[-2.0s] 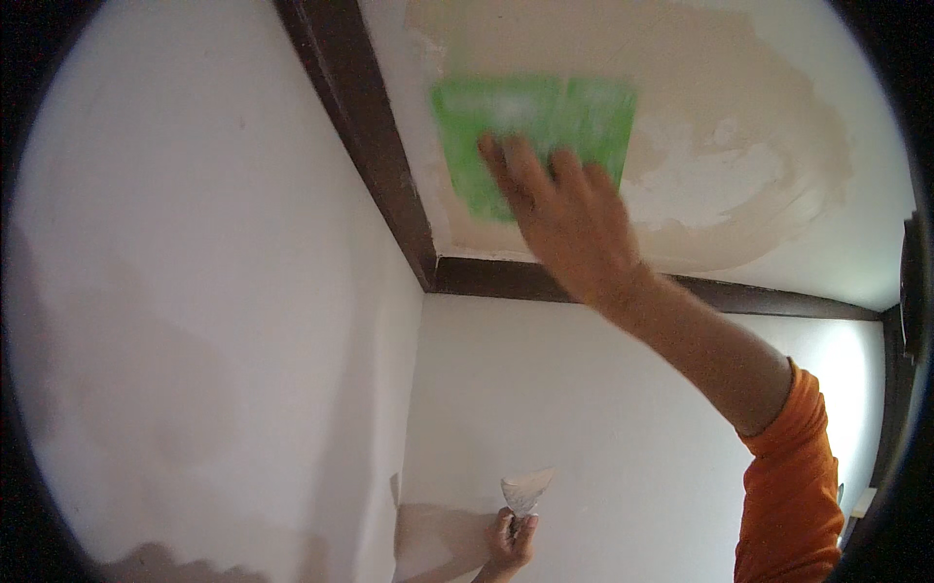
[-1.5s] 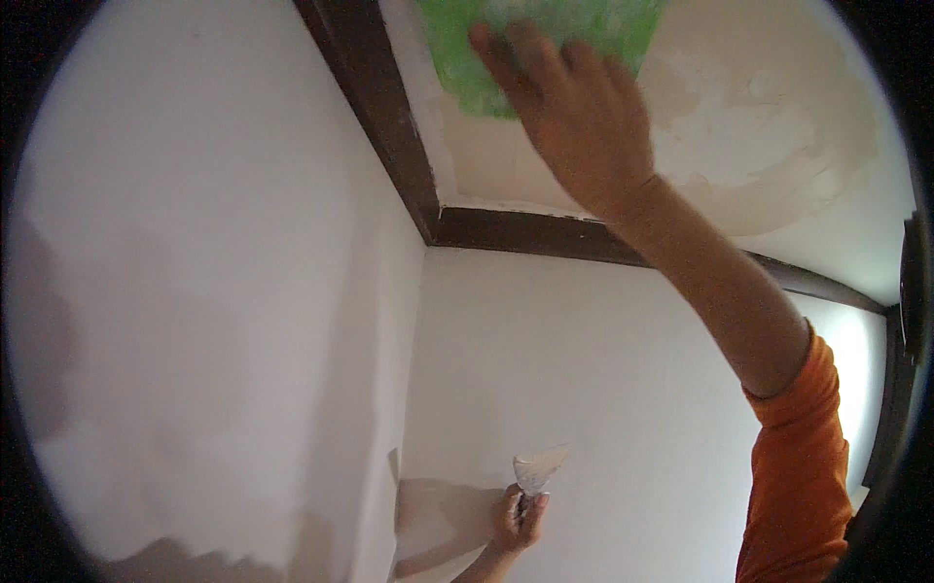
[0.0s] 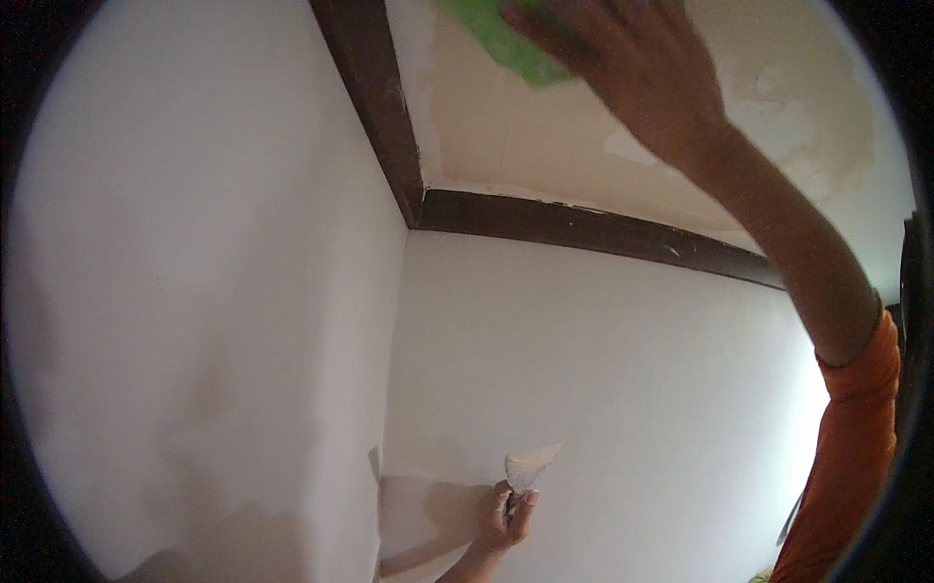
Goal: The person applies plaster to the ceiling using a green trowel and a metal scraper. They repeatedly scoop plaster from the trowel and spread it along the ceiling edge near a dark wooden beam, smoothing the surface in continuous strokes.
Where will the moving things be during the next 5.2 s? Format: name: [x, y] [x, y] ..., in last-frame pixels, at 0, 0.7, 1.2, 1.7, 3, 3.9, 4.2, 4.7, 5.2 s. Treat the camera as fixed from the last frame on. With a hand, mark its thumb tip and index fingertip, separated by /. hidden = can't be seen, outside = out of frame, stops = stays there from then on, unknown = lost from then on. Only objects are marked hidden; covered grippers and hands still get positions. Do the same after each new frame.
green plastic trowel: [528, 26] [584, 168] [739, 442] [695, 503] [711, 513] [686, 549] [796, 438] [801, 146] [796, 148]
metal scraper: [525, 472] [519, 479] [607, 499] [623, 501] [692, 558] [640, 524] [589, 487] [538, 453] [549, 452]
left hand: [532, 497]/[521, 492] [531, 499]/[522, 496] [590, 523]/[588, 535] [605, 531]/[607, 537] [657, 573]/outside [601, 531]/[615, 518] [579, 508]/[580, 493] [540, 481]/[527, 479] [547, 481]/[539, 475]
right hand: [586, 67]/[523, 27] [606, 232]/[568, 203] [729, 483]/[739, 460] [701, 514]/[704, 505] [704, 510]/[687, 523] [712, 547]/[692, 544] [792, 466]/[791, 453] [770, 200]/[795, 189] [763, 200]/[800, 173]

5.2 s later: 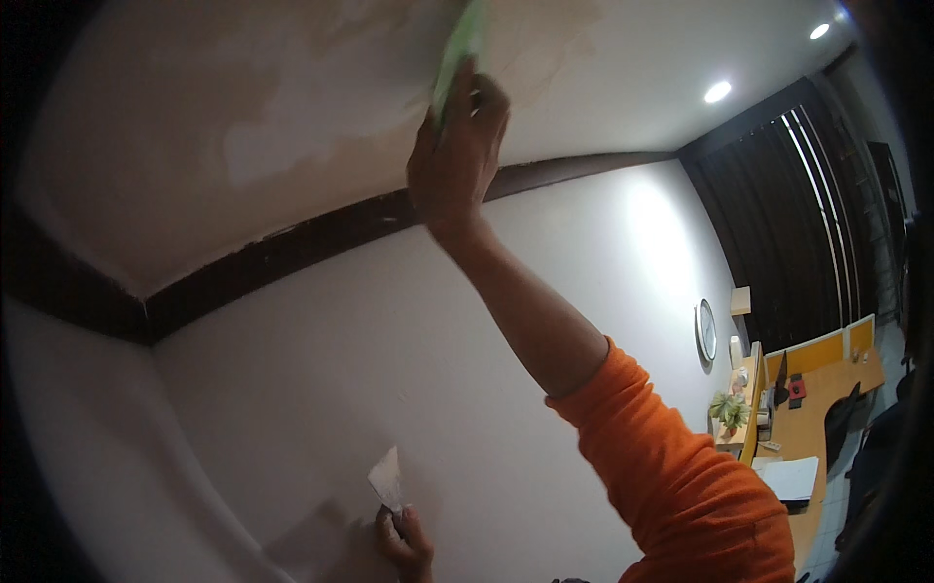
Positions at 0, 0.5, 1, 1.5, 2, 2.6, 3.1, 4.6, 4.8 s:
green plastic trowel: [460, 55] [543, 391] [539, 437] [649, 401] [593, 441] [595, 414] [573, 458] [620, 453] [611, 473]
metal scraper: [388, 485] [465, 484] [493, 505] [570, 515] [600, 524] [523, 504] [522, 505] [491, 489] [495, 492]
left hand: [406, 512]/[397, 508] [461, 524]/[474, 524] [478, 548]/[487, 547] [542, 546]/[559, 550] [570, 557]/[585, 560] [508, 531]/[522, 539] [507, 533]/[523, 540] [494, 523]/[496, 521] [499, 522]/[500, 516]
right hand: [438, 136]/[472, 80] [548, 425]/[546, 405] [570, 441]/[560, 421] [628, 402]/[621, 418] [587, 421]/[594, 451] [637, 417]/[632, 407] [614, 471]/[621, 452] [670, 457]/[653, 439] [646, 468]/[646, 445]

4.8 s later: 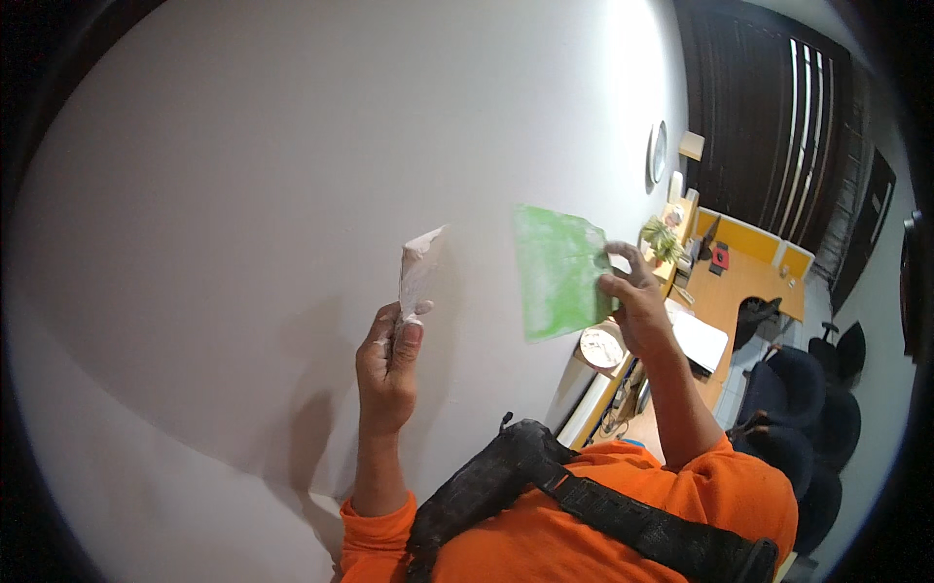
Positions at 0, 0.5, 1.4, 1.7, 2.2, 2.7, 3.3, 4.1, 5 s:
green plastic trowel: [560, 271] [532, 333] hidden [454, 24] [484, 124] [561, 240] [645, 210] [655, 227] [587, 265]
metal scraper: [416, 277] [488, 324] [274, 299] [275, 269] [309, 306] [333, 261] [556, 299] [604, 320] [556, 346]
left hand: [421, 324]/[421, 312] [456, 334]/[455, 313] [297, 321]/[279, 307] [300, 321]/[301, 303] [300, 376]/[311, 370] [312, 324]/[324, 327] [502, 327]/[513, 356] [572, 361]/[570, 379] [525, 383]/[526, 401]
right hand: [606, 279]/[606, 248] [562, 322]/[541, 320] unknown

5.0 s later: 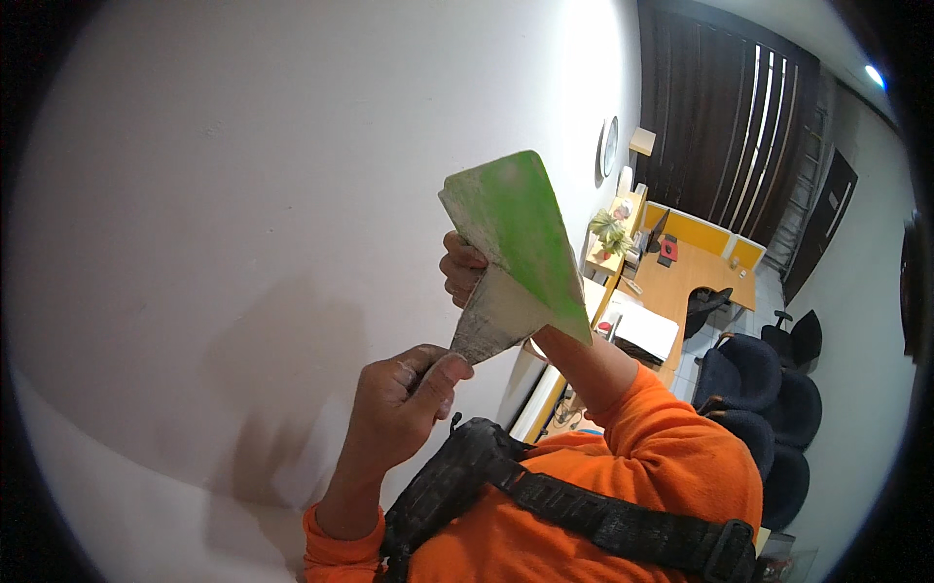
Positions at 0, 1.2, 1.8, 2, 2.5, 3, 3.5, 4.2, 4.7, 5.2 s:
green plastic trowel: [522, 236] [492, 224] [487, 239] [509, 117] hidden hidden hidden hidden hidden [426, 57]
metal scraper: [492, 319] [342, 273] [352, 286] [214, 302] [196, 305] [207, 298] [213, 303] [211, 289] [216, 308] [267, 244]
left hand: [459, 358]/[464, 380] [338, 326]/[333, 316] [319, 326]/[310, 310] [230, 338]/[217, 335] [220, 336]/[200, 332] [226, 333]/[202, 329] [233, 338]/[213, 334] [232, 328]/[212, 330] [235, 341]/[216, 338] [272, 324]/[287, 320]
right hand: [508, 226]/[491, 253] [520, 245]/[514, 240] [533, 264]/[508, 241] [550, 175]/[539, 151] unknown

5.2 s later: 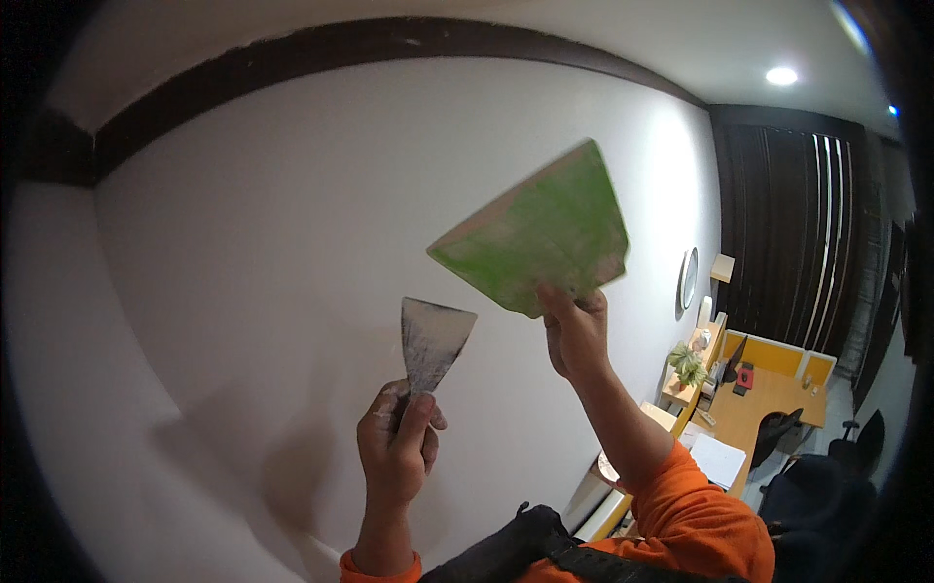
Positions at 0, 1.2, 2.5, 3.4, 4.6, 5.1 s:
green plastic trowel: [543, 236] [569, 299] outside outside [502, 20] outside
metal scraper: [430, 347] [446, 352] [347, 344] [350, 355] [332, 362] [337, 366]
left hand: [425, 396]/[431, 397] [429, 394]/[431, 392] [350, 377]/[337, 371] [352, 391]/[339, 386] stops
right hand: [544, 290]/[545, 270] [596, 326]/[586, 311] outside [596, 9]/outside [473, 53]/[512, 23] [432, 28]/outside

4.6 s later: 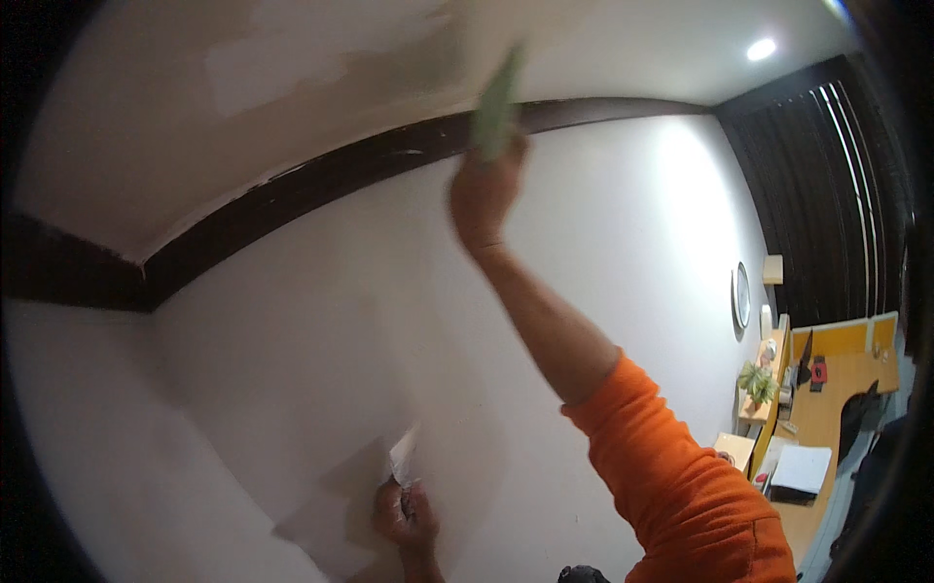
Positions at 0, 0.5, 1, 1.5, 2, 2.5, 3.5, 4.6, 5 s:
green plastic trowel: [498, 102] [460, 66] [475, 55] [457, 137] [565, 301] [534, 411] [601, 461] outside outside
metal scraper: [403, 458] [408, 461] [370, 486] [365, 488] [428, 421] [472, 447] [430, 439] [425, 443] [423, 447]
left hand: [417, 485]/[404, 484] [422, 485]/[407, 479] [393, 501]/[396, 506] [390, 506]/[392, 511] [435, 470]/[441, 468] [472, 494]/[476, 479] [444, 484]/[431, 474] [427, 475]/[416, 465] [428, 477]/[416, 468]
right hand: [481, 144]/[508, 103] [436, 126]/[469, 82] [434, 109]/[476, 77] [434, 196]/[448, 172] [557, 348]/[559, 315] [560, 409]/[543, 378] [634, 472]/[626, 456] outside outside

